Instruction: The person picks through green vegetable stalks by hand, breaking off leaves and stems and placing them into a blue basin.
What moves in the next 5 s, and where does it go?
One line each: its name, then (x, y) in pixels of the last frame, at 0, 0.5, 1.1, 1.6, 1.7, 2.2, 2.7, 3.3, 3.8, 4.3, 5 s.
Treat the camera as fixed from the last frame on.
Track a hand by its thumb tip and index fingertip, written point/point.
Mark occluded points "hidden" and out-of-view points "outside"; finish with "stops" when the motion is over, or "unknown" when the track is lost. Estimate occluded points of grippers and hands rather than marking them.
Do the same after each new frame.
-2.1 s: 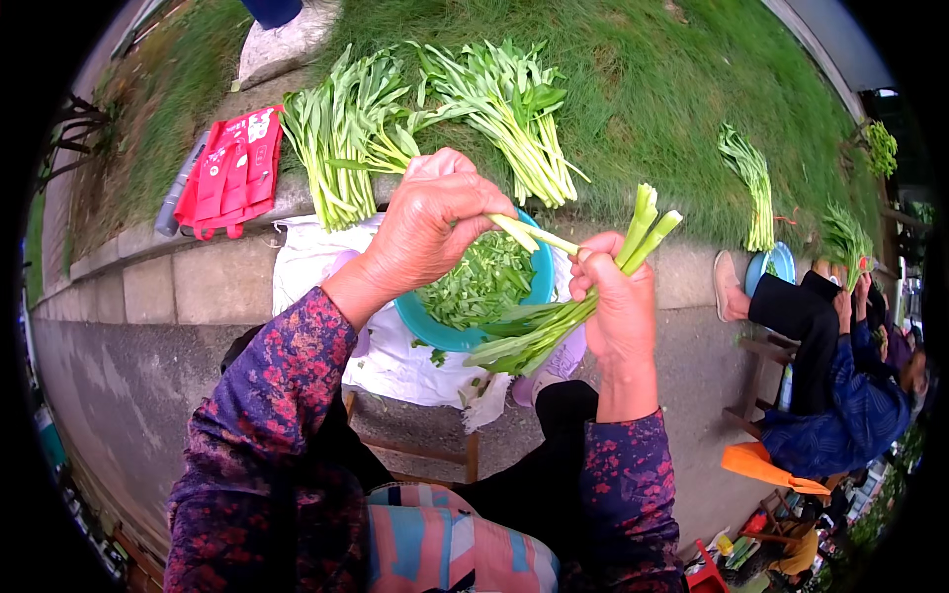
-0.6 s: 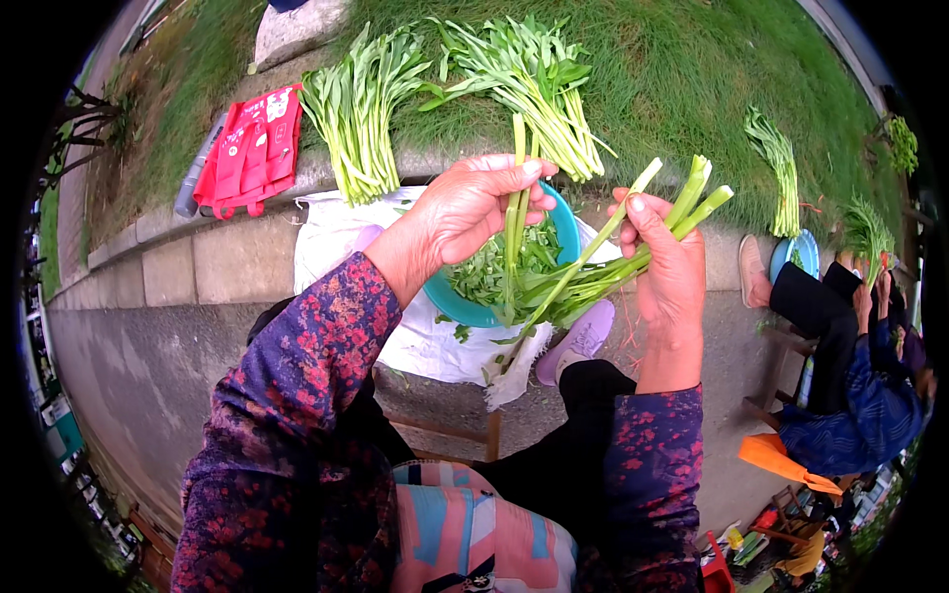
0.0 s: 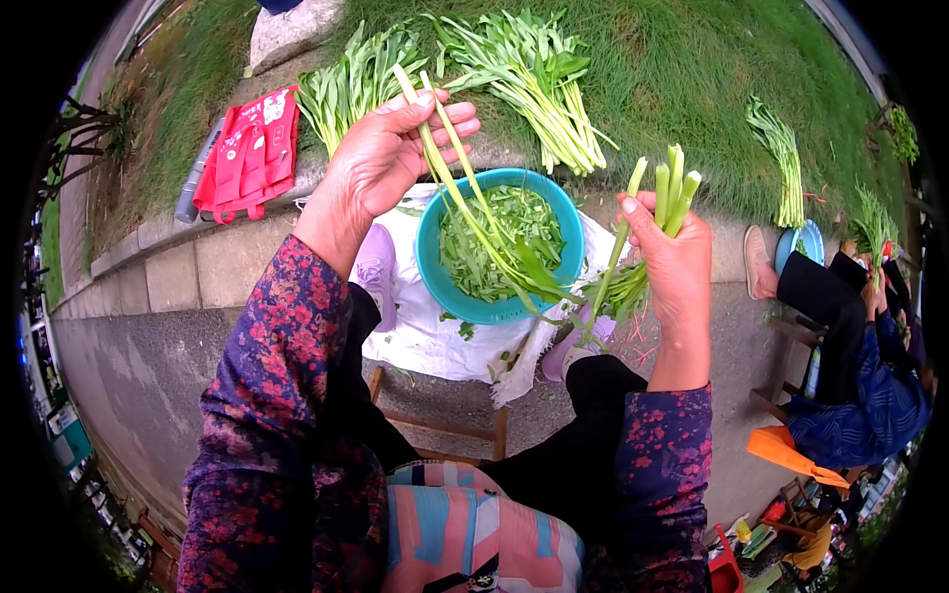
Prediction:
bunch of leafy green stalks: (645, 255) (594, 257) (603, 258) (655, 269) (665, 268) (699, 275) (675, 269) (584, 255) (578, 250) (571, 256) (585, 251)
single leafy green stalk: (460, 200) (496, 221) (501, 213) (453, 174) (445, 164) (438, 152) (425, 114) (527, 196) (509, 241) (513, 253) (528, 245)
left hand: (430, 93)/(451, 97) (524, 157)/(534, 164) (510, 128)/(532, 135) (378, 75)/(408, 74) (361, 68)/(390, 67) (338, 70)/(359, 69) (370, 72)/(384, 84) (532, 154)/(543, 146) (554, 185)/(549, 182) (569, 211)/(567, 195) (558, 204)/(572, 209)
right hand: (626, 199)/(628, 194) (561, 202)/(563, 198) (586, 193)/(590, 194) (679, 196)/(673, 194) (692, 198)/(686, 196) (741, 208)/(741, 212) (713, 200)/(709, 203) (577, 191)/(570, 193) (582, 180)/(576, 175) (578, 177)/(581, 178) (585, 172)/(584, 169)

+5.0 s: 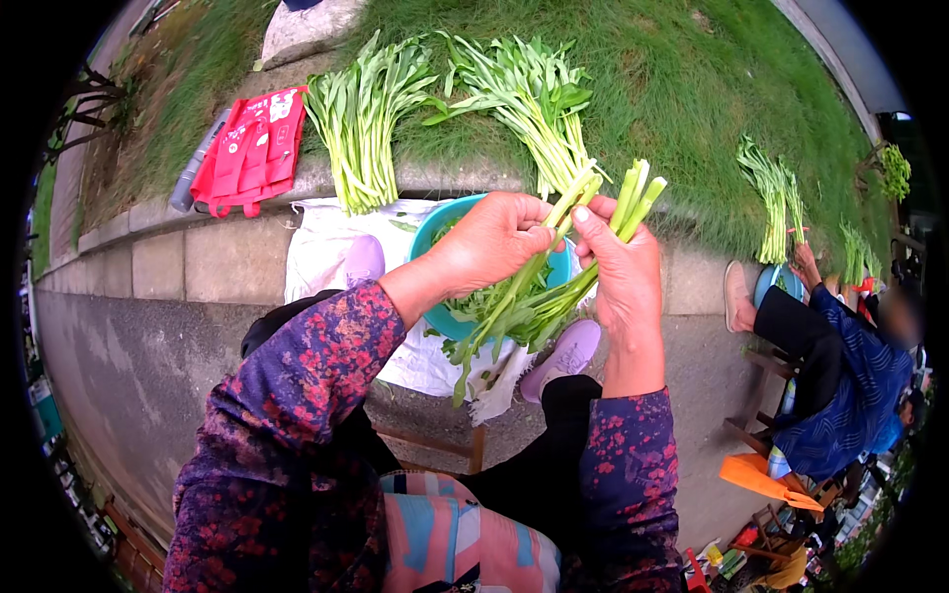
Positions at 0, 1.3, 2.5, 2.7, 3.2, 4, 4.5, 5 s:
bunch of leafy green stalks: (575, 279) (568, 290) (614, 277) (611, 273) (614, 265) (612, 278) (605, 278) (602, 290)
single leafy green stalk: (522, 270) (502, 256) (475, 232) (478, 228) (463, 218) (464, 182) (452, 177) (451, 166)
left hand: (554, 233)/(566, 238) (570, 258)/(552, 260) (541, 186)/(542, 205) (549, 224)/(539, 221) (542, 263)/(535, 240) (576, 263)/(575, 251) (557, 226)/(563, 211) (561, 253)/(567, 236)
right hand: (582, 205)/(581, 202) (580, 222)/(569, 214) (607, 225)/(601, 220) (601, 225)/(591, 217) (584, 253)/(582, 243) (608, 255)/(609, 250) (626, 230)/(627, 230) (588, 257)/(589, 251)

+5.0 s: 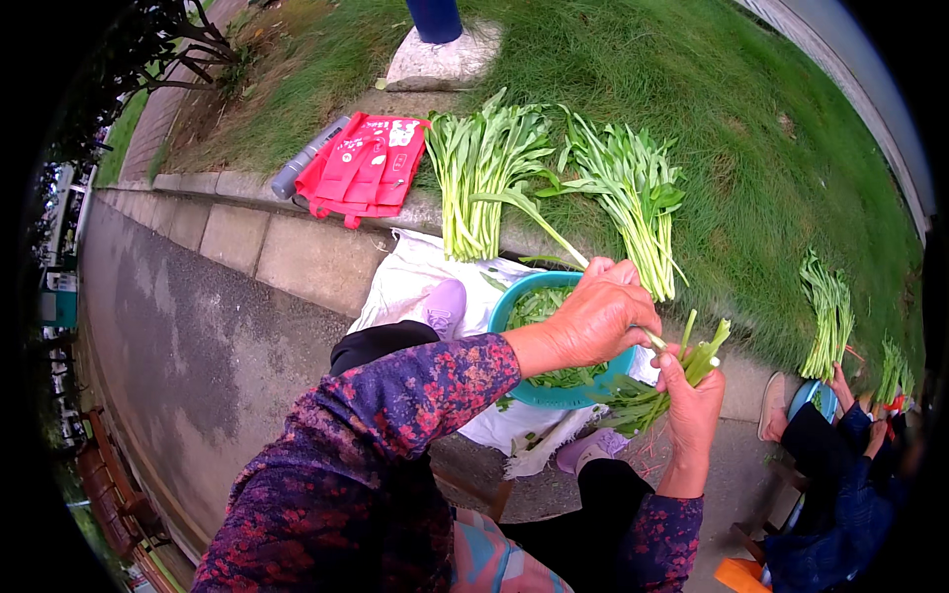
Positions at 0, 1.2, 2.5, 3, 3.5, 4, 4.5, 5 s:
bunch of leafy green stalks: (667, 385) (654, 386) (633, 372) (634, 376) (611, 392) (619, 368) (615, 378) (614, 376)
single leafy green stalk: (571, 251) (596, 254) (492, 188) hidden hidden hidden hidden hidden
left hand: (644, 347)/(652, 334) (610, 369)/(613, 370) (477, 244)/(482, 242) (509, 276)/(520, 269) (635, 303)/(653, 336) (654, 360)/(660, 331) (652, 383)/(648, 386) (656, 354)/(655, 361)
right hand: (664, 355)/(665, 350) (640, 388)/(643, 385) (614, 361)/(612, 352) (624, 346)/(620, 340) (671, 327)/(637, 334) (649, 325)/(641, 325) (650, 343)/(642, 311) (677, 321)/(672, 320)

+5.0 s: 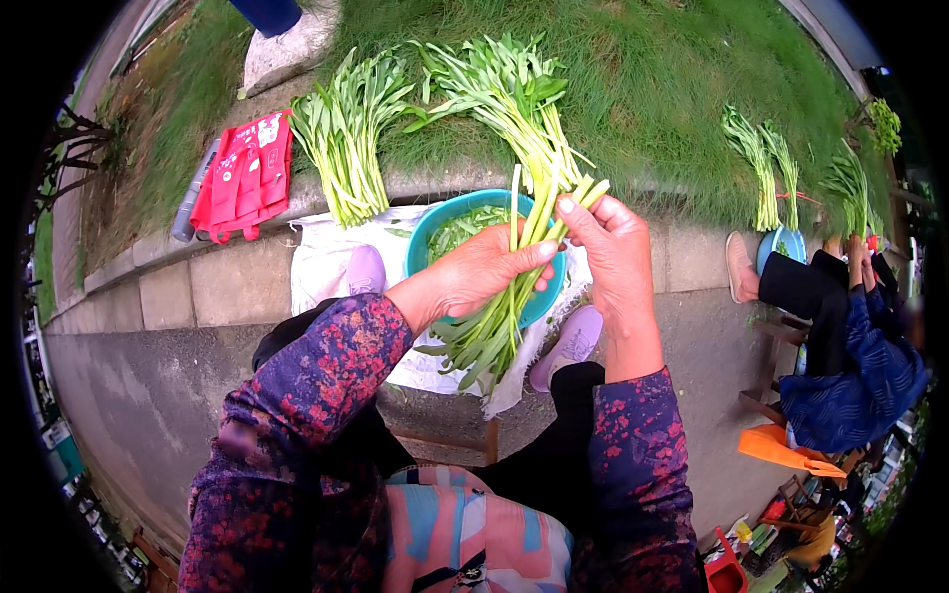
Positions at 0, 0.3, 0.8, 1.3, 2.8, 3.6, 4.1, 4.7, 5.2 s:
bunch of leafy green stalks: (519, 282) (509, 270) (468, 223) (412, 188) (548, 278) (584, 268) (575, 279) (571, 271) (573, 258)
left hand: (557, 244)/(563, 252) (538, 218)/(550, 235) (418, 122)/(440, 127) (385, 105)/(409, 108) (555, 210)/(566, 233) (569, 246)/(572, 279) (553, 255)/(557, 264) (557, 245)/(559, 264) (552, 237)/(547, 207)
right hand: (567, 201)/(563, 202) (581, 199)/(574, 198) (692, 199)/(681, 197) (740, 219)/(728, 224) (615, 185)/(596, 197) (578, 206)/(569, 203) (614, 182)/(605, 190) (632, 175)/(621, 182) (621, 172)/(599, 179)

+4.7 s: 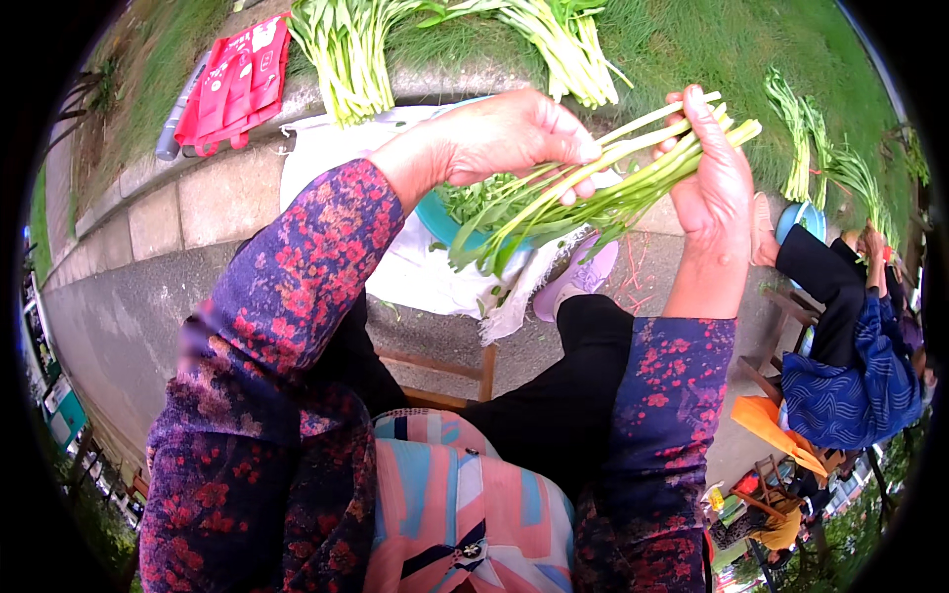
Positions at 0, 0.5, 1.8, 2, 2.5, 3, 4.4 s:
bunch of leafy green stalks: (611, 185) (613, 172) (555, 160) (559, 162) (550, 166) (504, 84) (508, 87)
left hand: (601, 150)/(597, 175) (594, 142)/(585, 112) (601, 159)/(609, 156) (604, 167)/(613, 161) (608, 137)/(604, 157) (501, 7)/outside outside
right hand: (693, 92)/(678, 98) (683, 84)/(654, 88) (651, 97)/(623, 107) (624, 93)/(611, 118) (640, 88)/(618, 87) (668, 110)/(652, 109) (636, 112)/(620, 109)

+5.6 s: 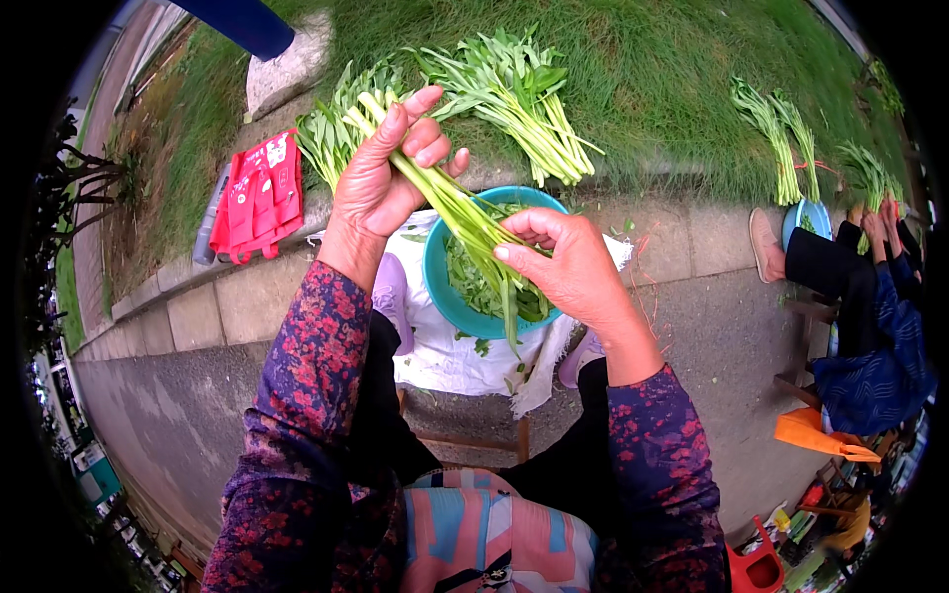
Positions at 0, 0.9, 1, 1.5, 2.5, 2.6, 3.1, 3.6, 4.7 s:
bunch of leafy green stalks: (457, 208) (475, 212) (474, 211) (472, 212) (489, 217) (489, 217) (487, 193) (470, 184) (432, 174)
left hand: (399, 107)/(439, 87) (416, 112)/(430, 126) (413, 112)/(426, 126) (406, 111)/(419, 125) (431, 128)/(450, 120) (431, 127)/(450, 119) (424, 104)/(438, 120) (386, 103)/(405, 116) (365, 104)/(391, 121)
right hand: (501, 250)/(502, 239) (572, 233)/(577, 223) (565, 237)/(572, 231) (574, 200)/(569, 204) (567, 208)/(561, 215) (568, 206)/(562, 212) (605, 176)/(597, 173) (632, 162)/(631, 161) (545, 212)/(554, 201)

